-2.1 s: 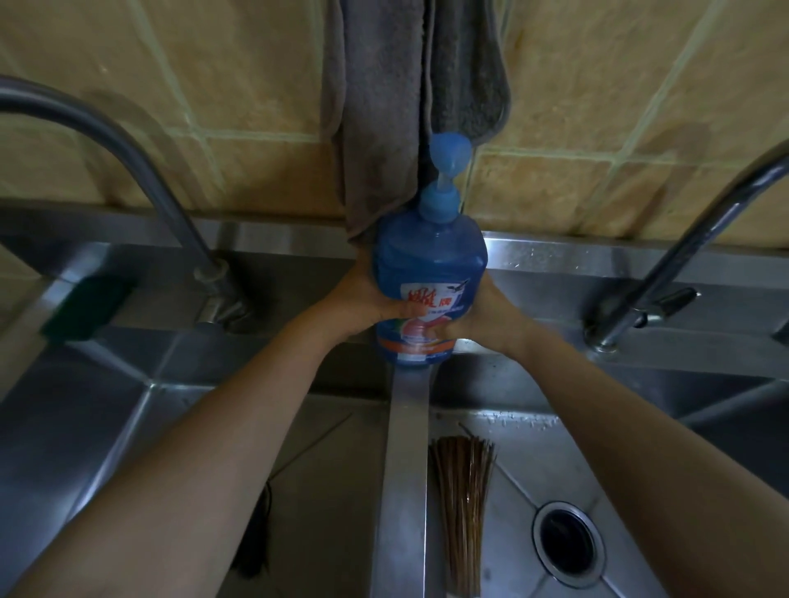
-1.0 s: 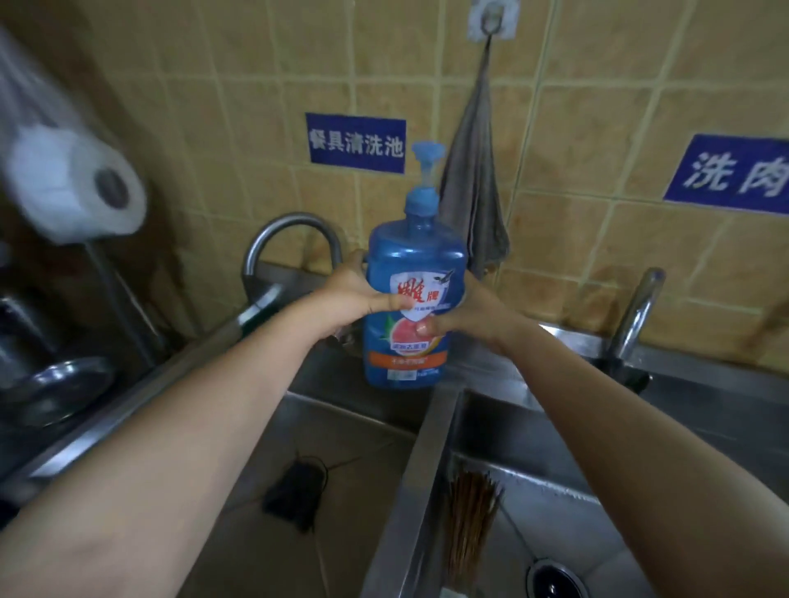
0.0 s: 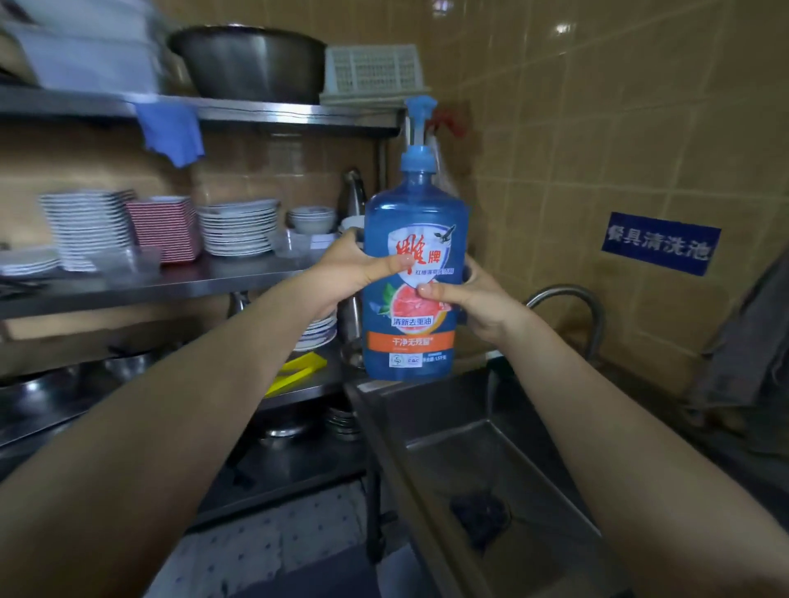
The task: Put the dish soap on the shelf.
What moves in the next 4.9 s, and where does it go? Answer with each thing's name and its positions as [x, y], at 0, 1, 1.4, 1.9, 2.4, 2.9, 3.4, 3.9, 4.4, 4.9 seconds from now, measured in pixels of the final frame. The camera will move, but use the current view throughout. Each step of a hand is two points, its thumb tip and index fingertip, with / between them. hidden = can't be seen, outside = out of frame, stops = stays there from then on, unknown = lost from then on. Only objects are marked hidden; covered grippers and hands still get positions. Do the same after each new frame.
blue dish soap pump bottle: [413, 277] [296, 252] [299, 244] [289, 230] [297, 225] [311, 217] [313, 220] stops
left hand: [416, 257]/[396, 238] [294, 239]/[285, 229] [299, 234]/[298, 225] [289, 222]/[286, 216] [296, 214]/[295, 208] [310, 210]/[313, 205] [315, 214]/[319, 210] [320, 217]/[321, 211] [320, 226]/[308, 215] [319, 224]/[309, 213]
right hand: [416, 298]/[421, 259] [299, 260]/[307, 241] [302, 254]/[306, 239] [291, 237]/[300, 224] [300, 231]/[305, 219] [315, 224]/[317, 214] [316, 227]/[323, 221] stops

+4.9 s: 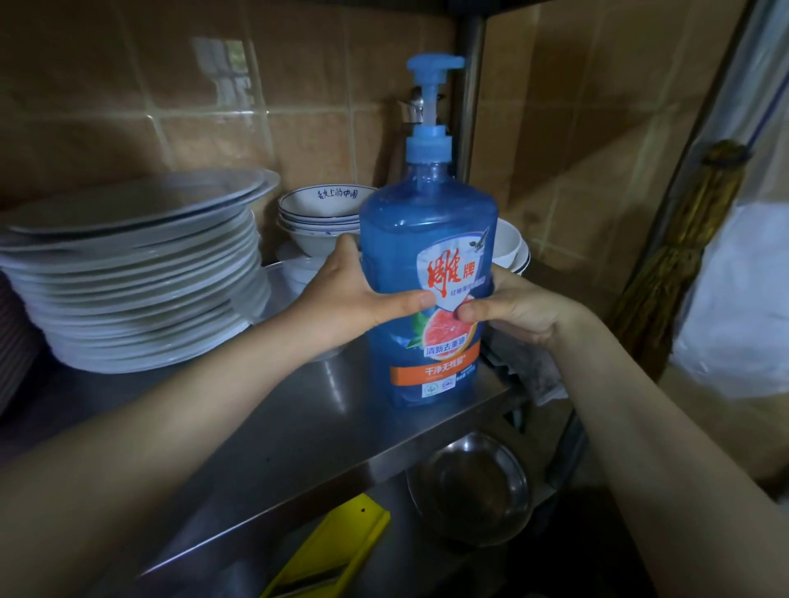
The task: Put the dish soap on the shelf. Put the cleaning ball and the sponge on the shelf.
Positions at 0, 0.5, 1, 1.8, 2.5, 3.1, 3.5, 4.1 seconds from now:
left hand: [433, 294]/[381, 245] [403, 291]/[362, 249] [589, 451]/[555, 352] unknown
right hand: [446, 314]/[418, 278] [499, 330]/[511, 275] outside unknown

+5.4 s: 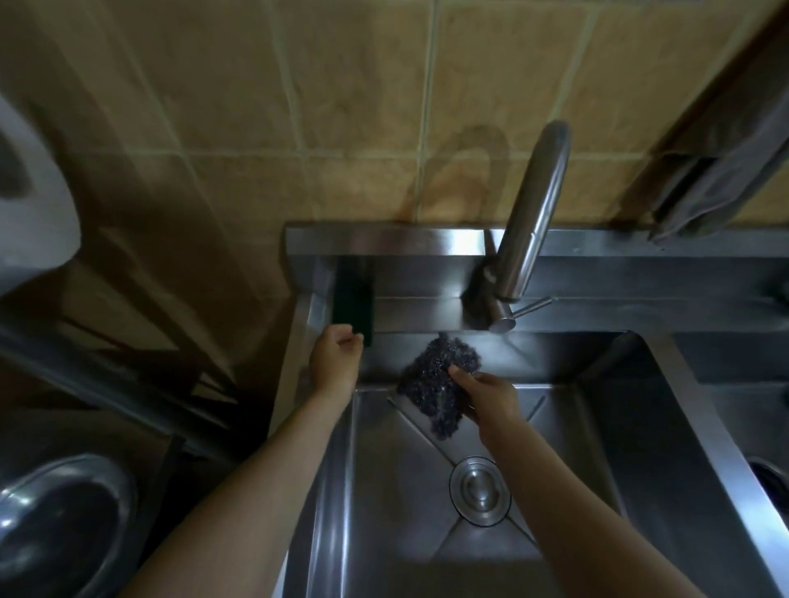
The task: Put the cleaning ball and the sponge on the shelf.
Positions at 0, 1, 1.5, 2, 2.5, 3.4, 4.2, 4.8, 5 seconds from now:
steel wool cleaning ball: [436, 382] [449, 373] [476, 391] [482, 410] [508, 520] hidden hidden hidden hidden
green scouring sponge: [353, 307] [359, 323] [355, 349] [316, 394] hidden hidden hidden hidden hidden
left hand: [357, 335]/[350, 326] [364, 328]/[346, 330] [349, 349]/[341, 352] [301, 389]/[294, 404] unknown
right hand: [449, 371]/[452, 382] [458, 364]/[460, 371] [500, 375]/[493, 383] [502, 376]/[502, 393] [513, 442]/[510, 472] unknown

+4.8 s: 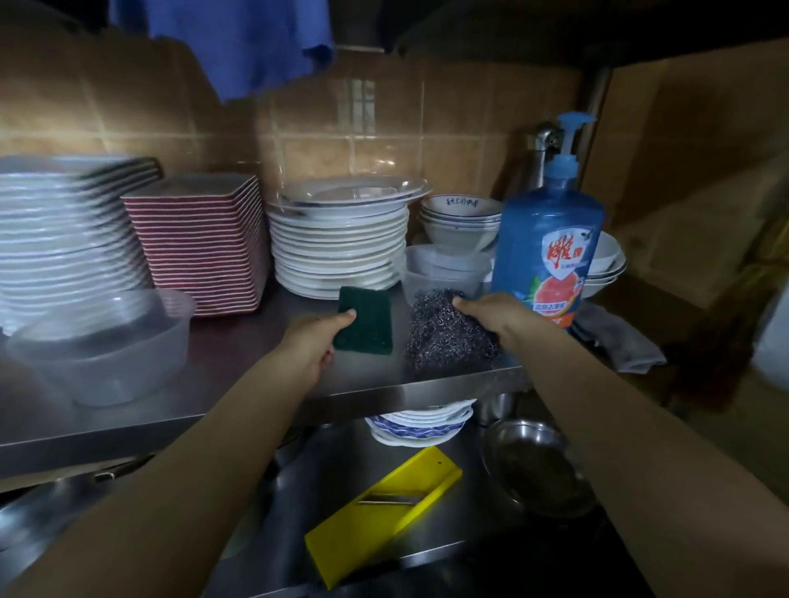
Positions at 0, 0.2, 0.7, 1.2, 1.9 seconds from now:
steel wool cleaning ball: [449, 330] [439, 337] [435, 344] [421, 352] [421, 352]
green scouring sponge: [365, 321] [364, 314] [358, 327] [360, 331] [368, 354]
left hand: [356, 309]/[343, 327] [356, 305]/[344, 317] [352, 318]/[335, 327] [352, 328]/[339, 334] [358, 348]/[334, 359]
right hand: [449, 296]/[461, 308] [437, 305]/[458, 307] [438, 325]/[460, 330] [383, 311]/[398, 320] [374, 341]/[387, 327]

